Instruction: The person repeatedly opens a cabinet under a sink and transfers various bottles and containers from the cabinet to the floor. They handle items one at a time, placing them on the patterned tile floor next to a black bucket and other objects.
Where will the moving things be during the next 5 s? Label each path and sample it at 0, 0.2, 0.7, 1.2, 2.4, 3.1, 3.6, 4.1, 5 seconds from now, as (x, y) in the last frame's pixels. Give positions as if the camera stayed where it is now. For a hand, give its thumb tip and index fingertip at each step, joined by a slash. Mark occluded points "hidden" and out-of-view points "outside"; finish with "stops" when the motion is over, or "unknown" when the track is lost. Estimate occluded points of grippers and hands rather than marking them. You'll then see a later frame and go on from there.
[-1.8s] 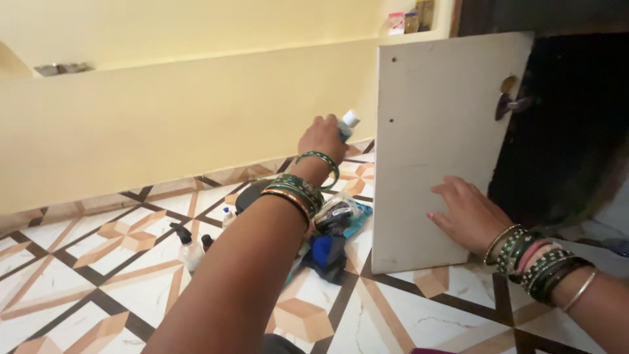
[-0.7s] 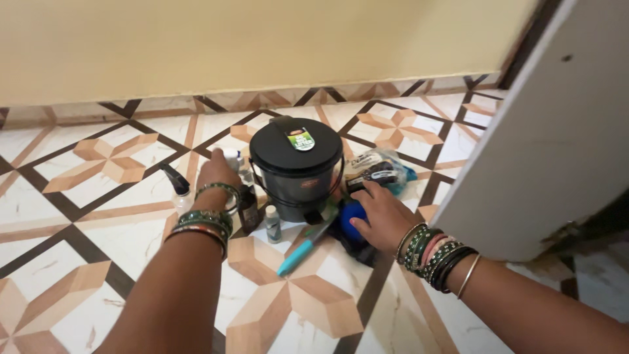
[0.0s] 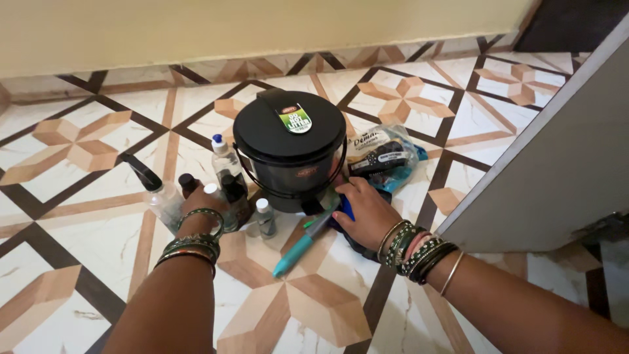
left hand: (227, 202)/(212, 194) (227, 205)/(215, 204) (231, 213)/(217, 216) (240, 162)/(231, 155) outside outside outside outside outside
right hand: (336, 216)/(340, 188) (340, 219)/(343, 194) (350, 222)/(352, 199) (390, 221)/(394, 193) outside outside outside outside outside

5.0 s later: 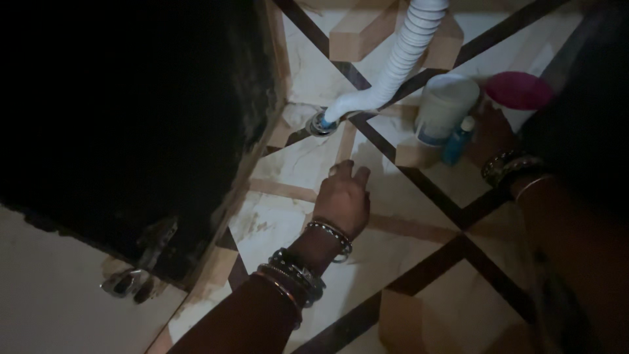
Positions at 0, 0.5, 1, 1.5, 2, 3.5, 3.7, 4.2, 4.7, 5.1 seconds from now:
small bright blue bottle with white cap: (457, 142) (455, 148) (440, 159) (223, 211) hidden hidden hidden hidden outside outside
left hand: (366, 197)/(367, 177) (361, 197)/(362, 179) (347, 207)/(347, 187) (284, 254)/(230, 197) unknown
right hand: (464, 136)/(469, 113) (461, 146)/(466, 127) (439, 159)/(442, 151) (248, 173)/(245, 149) unknown

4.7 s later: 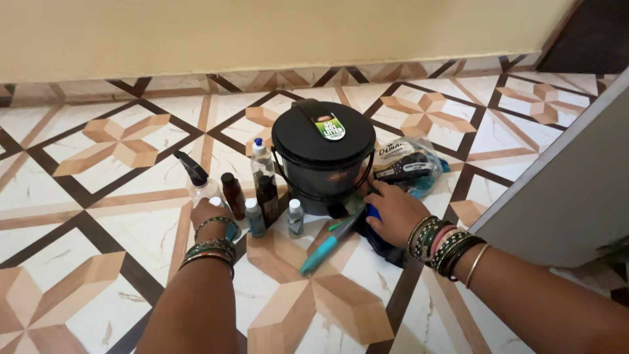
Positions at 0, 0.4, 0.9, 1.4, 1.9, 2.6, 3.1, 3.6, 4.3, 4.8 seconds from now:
small bright blue bottle with white cap: (220, 211) (239, 237) (241, 225) (242, 213) stops
left hand: (228, 209)/(214, 204) (238, 216)/(226, 210) (241, 215)/(231, 212) (312, 169)/(296, 158) (503, 141)/(485, 123) outside outside outside outside outside
right hand: (369, 220)/(368, 199) (362, 222)/(361, 202) (366, 223)/(365, 202) (421, 220)/(419, 195) outside outside outside outside outside outside

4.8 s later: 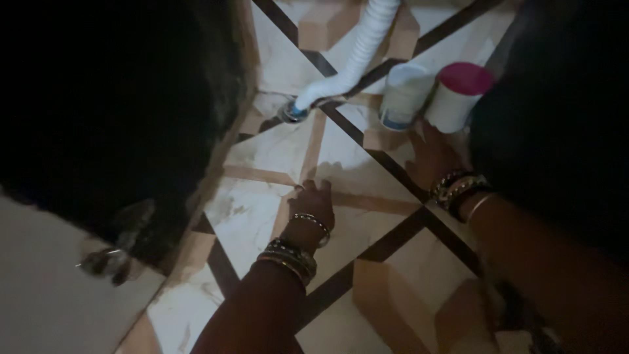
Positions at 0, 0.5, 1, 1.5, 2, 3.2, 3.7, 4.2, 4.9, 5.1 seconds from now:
white lidded tub with blue label: (405, 96) (405, 96) (405, 96) (407, 91) (372, 154) (215, 216) hidden hidden hidden hidden
left hand: (327, 208)/(324, 185) (337, 226)/(326, 179) (340, 228)/(326, 181) (338, 223)/(328, 178) (311, 195)/(301, 187) (195, 247)/(178, 231) unknown
right hand: (408, 163)/(411, 128) (415, 127)/(419, 98) (400, 122)/(410, 99) (409, 123)/(413, 108) (357, 164)/(355, 150) (223, 178)/(237, 177) unknown

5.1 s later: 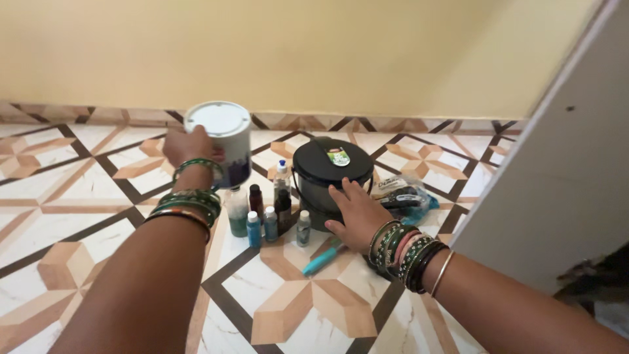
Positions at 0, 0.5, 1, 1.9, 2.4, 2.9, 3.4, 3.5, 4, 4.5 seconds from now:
white lidded tub with blue label: (222, 144) (179, 163) (197, 202) (208, 218) (217, 217) hidden hidden hidden hidden hidden
left hand: (199, 129)/(195, 134) (163, 166)/(155, 166) (185, 205)/(178, 210) (215, 213)/(208, 228) (283, 154)/(271, 147) (625, 151)/(618, 133) outside outside outside outside
right hand: (329, 225)/(334, 187) (315, 218)/(317, 189) (328, 227)/(329, 201) (356, 227)/(358, 200) (420, 221)/(423, 186) outside outside outside outside outside

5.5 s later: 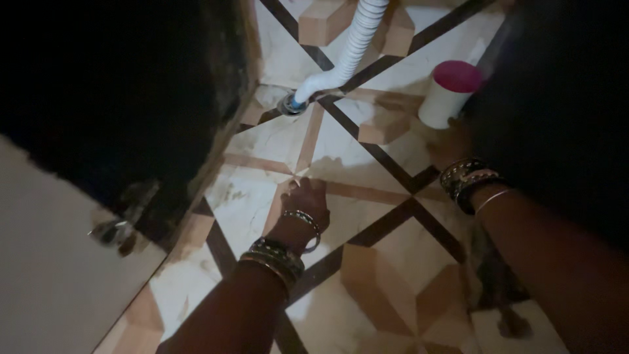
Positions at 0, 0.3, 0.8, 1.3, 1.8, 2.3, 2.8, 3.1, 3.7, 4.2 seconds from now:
white container with pink lid: (449, 93) (449, 93) (449, 93) (443, 94) (433, 93) (427, 83) (423, 94) (435, 99) (398, 133) (349, 201)
left hand: (325, 212)/(316, 184) (334, 223)/(314, 180) (323, 230)/(300, 180) (324, 231)/(303, 182) (323, 230)/(302, 180) (325, 229)/(306, 185) (327, 232)/(307, 183) (329, 233)/(307, 183) (341, 234)/(319, 184) (297, 268)/(280, 230)
right hand: (427, 142)/(444, 121) (438, 114)/(449, 105) (442, 98)/(456, 92) (442, 98)/(454, 96) (314, 169)/(322, 163) (270, 222)/(265, 205) (333, 145)/(339, 126) (417, 78)/(437, 59) (389, 141)/(412, 106) (343, 221)/(369, 167)

